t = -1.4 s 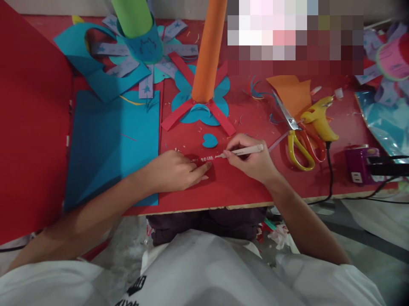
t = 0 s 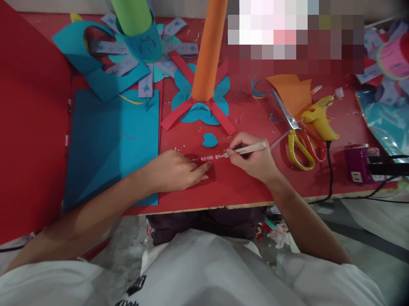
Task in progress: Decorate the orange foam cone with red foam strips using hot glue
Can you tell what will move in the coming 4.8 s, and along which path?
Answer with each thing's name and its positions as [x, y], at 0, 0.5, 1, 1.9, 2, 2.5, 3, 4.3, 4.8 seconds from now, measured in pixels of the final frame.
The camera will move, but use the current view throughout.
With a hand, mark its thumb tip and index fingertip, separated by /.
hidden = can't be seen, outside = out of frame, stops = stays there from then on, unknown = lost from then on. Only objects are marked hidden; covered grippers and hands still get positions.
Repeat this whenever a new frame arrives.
white marker pen: [245, 150] [248, 148] [246, 149] [249, 147] [250, 146] [249, 147] [246, 149] [244, 151] [260, 146]
right hand: [225, 150]/[232, 155] [228, 149]/[234, 154] [228, 149]/[234, 154] [231, 148]/[237, 154] [231, 147]/[237, 153] [232, 148]/[238, 154] [227, 149]/[231, 153] [225, 151]/[232, 156] [236, 143]/[242, 152]

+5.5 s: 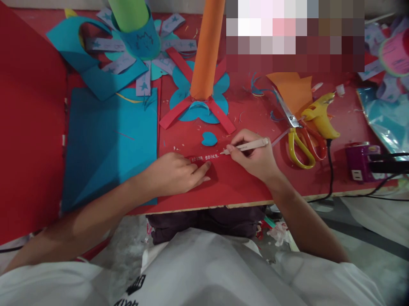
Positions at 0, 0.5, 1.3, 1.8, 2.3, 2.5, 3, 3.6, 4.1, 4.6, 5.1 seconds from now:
white marker pen: [247, 147] [247, 146] [249, 146] [249, 145] [249, 145] [249, 146] [255, 145] [254, 143] [254, 143] [252, 145] [248, 146]
left hand: [208, 177]/[206, 165] [208, 178]/[206, 165] [208, 178]/[206, 165] [208, 177]/[206, 164] [208, 178]/[206, 164] [208, 178]/[206, 165] [207, 179]/[203, 170] [207, 179]/[204, 169] [205, 175]/[222, 175] [205, 174]/[210, 169] [209, 178]/[216, 166]
right hand: [227, 147]/[233, 151] [228, 147]/[235, 152] [229, 148]/[236, 153] [230, 146]/[236, 151] [231, 147]/[237, 152] [231, 147]/[238, 153] [234, 142]/[240, 150] [234, 140]/[237, 147] [233, 140]/[236, 147] [233, 143]/[237, 148] [228, 146]/[233, 151]

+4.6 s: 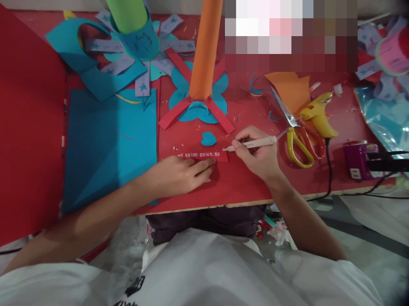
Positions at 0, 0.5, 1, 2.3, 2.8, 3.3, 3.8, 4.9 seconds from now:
white marker pen: [251, 144] [247, 145] [245, 146] [248, 145] [248, 145] [248, 146] [248, 146] [251, 168]
left hand: [204, 174]/[210, 169] [209, 177]/[215, 166] [208, 178]/[218, 170] [211, 180]/[220, 166] [211, 181]/[221, 167] [212, 181]/[221, 166] [212, 181]/[221, 167] [209, 178]/[213, 169]
right hand: [233, 142]/[236, 148] [228, 146]/[233, 151] [227, 147]/[232, 151] [229, 146]/[235, 151] [230, 147]/[236, 152] [230, 146]/[236, 151] [230, 147]/[237, 153] [233, 168]/[226, 167]

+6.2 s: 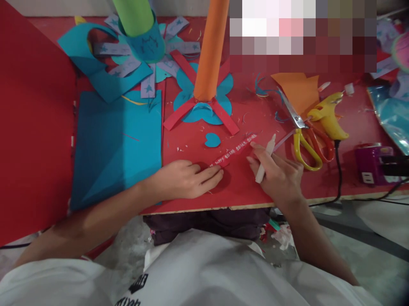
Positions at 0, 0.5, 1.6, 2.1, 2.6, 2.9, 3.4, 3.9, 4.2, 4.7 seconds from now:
white marker pen: [265, 159] [240, 181] [218, 189] [211, 185] [211, 177] [212, 171] [203, 163] [206, 162] [210, 160] [217, 158]
red foam strip with white lettering: [223, 159] [222, 158] [218, 159] [215, 153] stops
left hand: [202, 173]/[220, 173] [196, 149]/[201, 148] [183, 162]/[175, 164] [181, 160]/[177, 163] [181, 161]/[181, 161] stops
right hand: [248, 159]/[247, 150] [226, 183]/[222, 178] [208, 182]/[198, 178] [202, 181]/[200, 182] [201, 178]/[197, 176] [201, 172]/[203, 172] [193, 166]/[198, 166] [196, 165]/[201, 165] [201, 163]/[205, 163] [207, 160]/[212, 161]

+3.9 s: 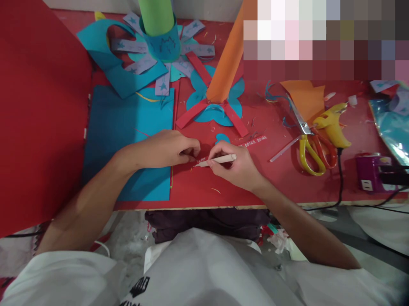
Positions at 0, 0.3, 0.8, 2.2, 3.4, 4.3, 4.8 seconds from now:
white marker pen: [217, 161] [221, 159] [228, 157] [251, 148] [267, 138] [282, 132] [292, 129]
right hand: [208, 163]/[212, 163] [212, 161]/[217, 161] [219, 158]/[223, 160] [240, 148]/[244, 150] [255, 138]/[260, 141] [270, 134]/[274, 134] [278, 130]/[283, 130]

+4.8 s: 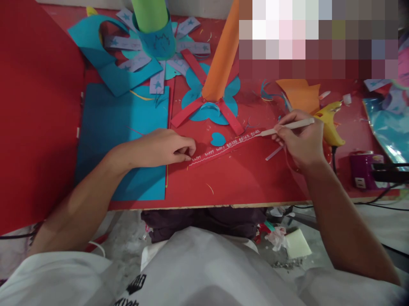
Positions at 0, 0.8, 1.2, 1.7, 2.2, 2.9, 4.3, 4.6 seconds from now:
white marker pen: [287, 128] [244, 155] [213, 164] [217, 163] [228, 157] [239, 152] [246, 177] [236, 163]
left hand: [186, 157]/[187, 159] [185, 157]/[186, 158] [184, 157]/[188, 159] [185, 157]/[188, 159] [186, 158]/[188, 159] [185, 155]/[207, 152] [202, 152]/[212, 154] [200, 152]/[214, 154]
right hand: [273, 129]/[278, 129] [235, 155]/[235, 155] [204, 166]/[205, 167] [209, 164]/[209, 165] [218, 159]/[217, 160] [228, 153]/[227, 153] [238, 185]/[223, 171] [228, 162]/[224, 164]

